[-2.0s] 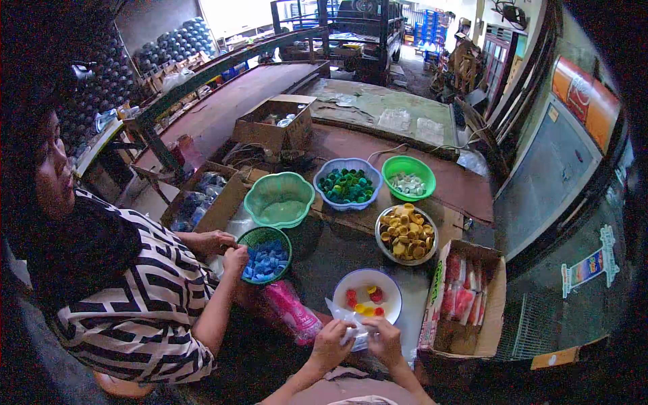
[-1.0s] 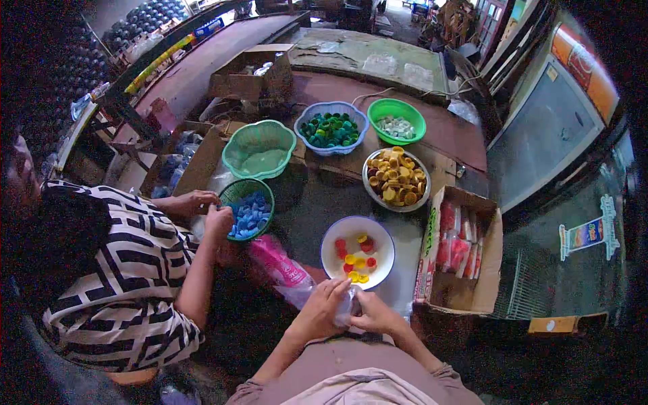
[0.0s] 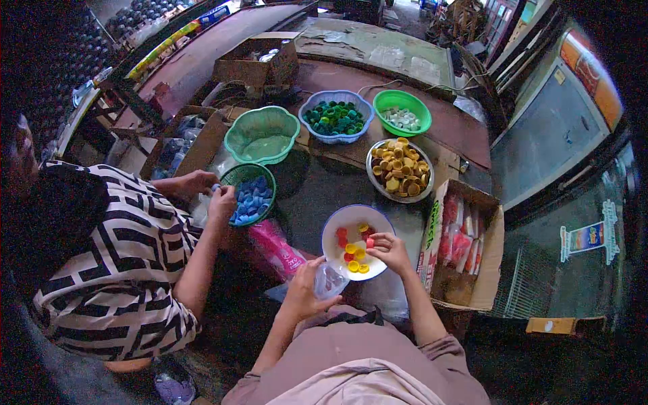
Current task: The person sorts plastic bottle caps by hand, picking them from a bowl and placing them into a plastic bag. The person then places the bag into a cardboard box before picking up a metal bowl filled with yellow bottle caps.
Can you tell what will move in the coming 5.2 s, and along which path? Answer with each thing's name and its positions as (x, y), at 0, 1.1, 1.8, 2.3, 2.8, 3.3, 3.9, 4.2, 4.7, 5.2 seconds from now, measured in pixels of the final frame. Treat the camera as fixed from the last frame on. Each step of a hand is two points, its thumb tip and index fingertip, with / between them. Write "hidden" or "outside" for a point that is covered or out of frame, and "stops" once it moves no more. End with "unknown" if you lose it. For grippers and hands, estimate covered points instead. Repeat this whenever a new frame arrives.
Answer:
clear plastic bag: (329, 281) (327, 268) (329, 265) (327, 265) (318, 260) (322, 261) (323, 255) (325, 253) (332, 254) (330, 259)
handful of red and yellow bottle caps: (371, 244) (359, 240) (357, 247) (354, 256) (353, 253) (356, 223) (343, 234) (345, 217) (321, 258) hidden
left hand: (338, 298)/(324, 258) (334, 284)/(321, 248) (337, 279)/(322, 245) (334, 281)/(319, 248) (328, 275)/(308, 241) (333, 274)/(315, 241) (332, 270)/(316, 237) (335, 264)/(318, 234) (336, 270)/(320, 238) (338, 274)/(324, 242)
right hand: (368, 251)/(371, 237) (356, 245)/(360, 241) (355, 257)/(356, 248) (351, 261)/(352, 256) (356, 254)/(353, 248) (349, 230)/(354, 221) (341, 239)/(346, 229) (343, 229)/(353, 216) (335, 260)/(342, 239) (353, 262)/(356, 255)

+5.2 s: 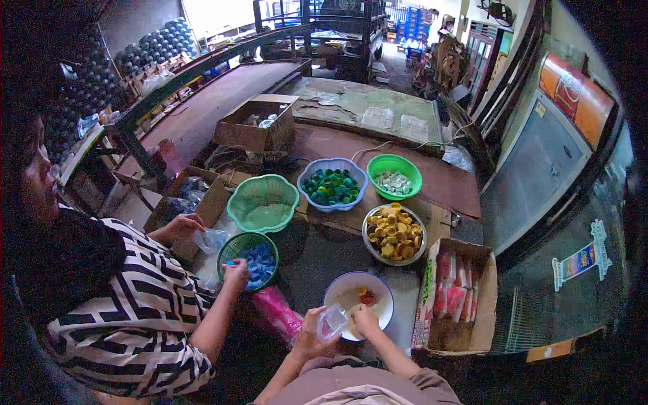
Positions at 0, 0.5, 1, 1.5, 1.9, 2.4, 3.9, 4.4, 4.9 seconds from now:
yellow bottle cap: hidden hidden (363, 299) (338, 315) (328, 326) hidden (331, 328) hidden hidden
yellow bottle cap: (356, 323) (356, 323) (356, 323) (356, 323) (356, 323) (356, 307) hidden hidden hidden
red bottle cap: (366, 300) (366, 300) (366, 300) (366, 300) (366, 300) (366, 300) (358, 306) (329, 338) (325, 338)
red bottle cap: (370, 296) (370, 296) (370, 296) (370, 296) (370, 296) (370, 296) hidden (363, 301) (353, 290)
right hand: (353, 323)/(355, 315) (357, 324)/(355, 320) (362, 302)/(362, 295) (340, 319)/(340, 310) (356, 309)/(359, 297) (354, 316)/(362, 306) (357, 314)/(359, 298) (366, 306)/(367, 300) (355, 294)/(357, 294)

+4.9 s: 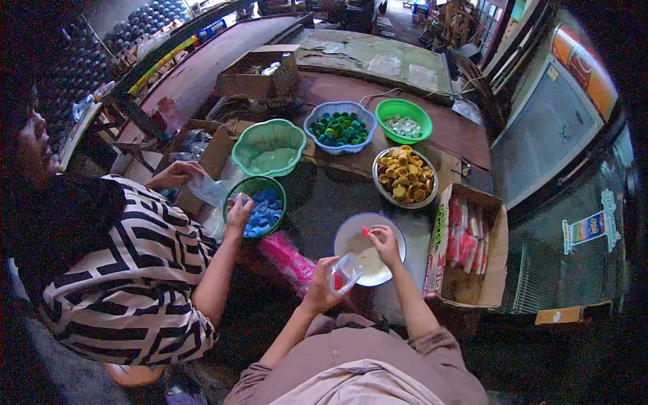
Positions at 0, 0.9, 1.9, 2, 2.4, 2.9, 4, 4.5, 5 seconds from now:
clear plastic bag: (344, 274) (371, 276) (405, 274) (409, 271) (417, 252) (431, 247) (405, 265) (396, 270) (394, 267)
red bottle cap: (366, 231) (374, 279) hidden hidden hidden hidden hidden hidden hidden
left hand: (351, 284)/(339, 258) (365, 296)/(368, 278) (396, 294)/(398, 281) (391, 294)/(394, 282) (394, 290)/(400, 263) (403, 262)/(410, 257) (369, 267)/(367, 264) (358, 258)/(356, 255) (358, 259)/(355, 256)
right hand: (368, 236)/(369, 236) (384, 276)/(380, 266) (426, 268)/(435, 254) (435, 263)/(447, 249) (445, 243)/(459, 230) (451, 226)/(457, 222) (442, 266)/(457, 258) (435, 275)/(438, 262) (429, 270)/(434, 266)

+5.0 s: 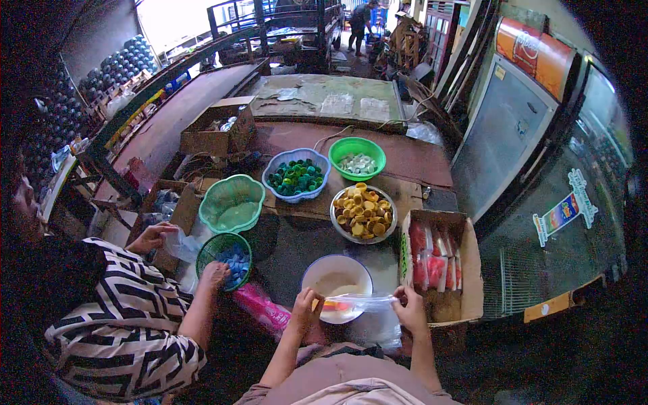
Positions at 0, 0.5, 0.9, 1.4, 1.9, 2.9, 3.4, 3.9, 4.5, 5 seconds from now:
clear plastic bag: (357, 303) (359, 294) (352, 300) (351, 303) (354, 296) (353, 314) (339, 327) (357, 329) (361, 328) (362, 320)
left hand: (322, 300)/(319, 298) (324, 297)/(322, 294) (319, 292)/(317, 288) (328, 301)/(331, 289) (318, 291)/(322, 282) (312, 322)/(309, 318) (317, 329)/(317, 323) (314, 329)/(310, 324) (310, 333)/(307, 328) (317, 328)/(312, 325)
right hand: (392, 300)/(396, 296) (394, 290)/(398, 290) (388, 304)/(386, 299) (375, 311)/(377, 304) (389, 302)/(385, 298) (395, 307)/(403, 299) (367, 332)/(367, 328) (400, 319)/(405, 314) (400, 316)/(407, 310) (396, 301)/(400, 294)

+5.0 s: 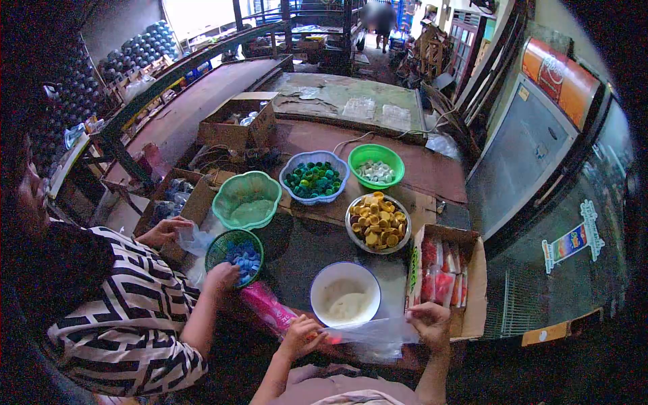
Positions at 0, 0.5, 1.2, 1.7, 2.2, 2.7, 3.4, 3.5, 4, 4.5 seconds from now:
clear plastic bag: (371, 332) (377, 329) (373, 334) (368, 341) (361, 301) (338, 294) (355, 289) (356, 282) (355, 302) (352, 311)
left hand: (325, 335)/(320, 332) (328, 336)/(329, 328) (329, 341)/(327, 336) (322, 345)/(319, 342) (322, 327)/(319, 326) (340, 327)/(341, 324) (334, 310)/(336, 308) (335, 308)/(336, 304) (326, 315)/(341, 301) (352, 293)/(358, 286)
right hand: (406, 317)/(410, 310) (423, 303)/(424, 300) (419, 308)/(429, 299) (414, 319)/(424, 307) (442, 312)/(416, 294) (362, 325)/(365, 322) (370, 305)/(366, 305) (373, 302)/(368, 300) (374, 289)/(370, 293) (367, 291)/(366, 300)

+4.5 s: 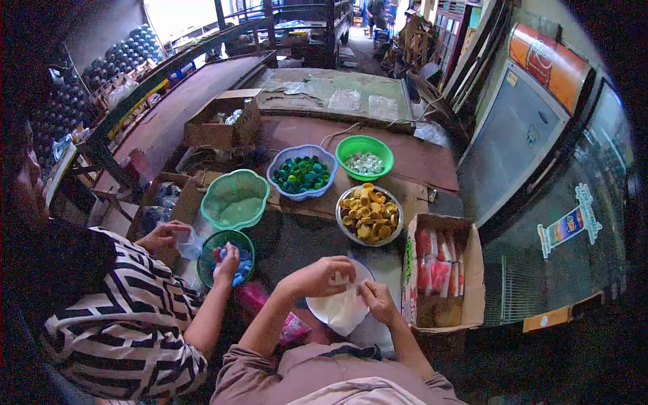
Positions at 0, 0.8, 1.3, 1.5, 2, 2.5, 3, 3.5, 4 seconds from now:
clear plastic bag: (347, 306) (333, 312) (331, 318) (331, 317) (343, 314) (344, 315) (345, 306) (360, 253) (352, 262)
left hand: (345, 288)/(351, 280) (357, 302)/(355, 298) (352, 306)/(353, 301) (355, 305)/(355, 298) (350, 304)/(358, 300) (358, 307)/(360, 302) (354, 297)/(358, 289) (344, 287)/(346, 282) (332, 282)/(340, 285)
right hand: (361, 285)/(360, 294) (347, 315)/(347, 310) (350, 315)/(348, 313) (351, 314)/(350, 311) (354, 316)/(353, 313) (353, 317)/(351, 312) (354, 312)/(351, 309) (365, 284)/(360, 277) (362, 285)/(357, 283)

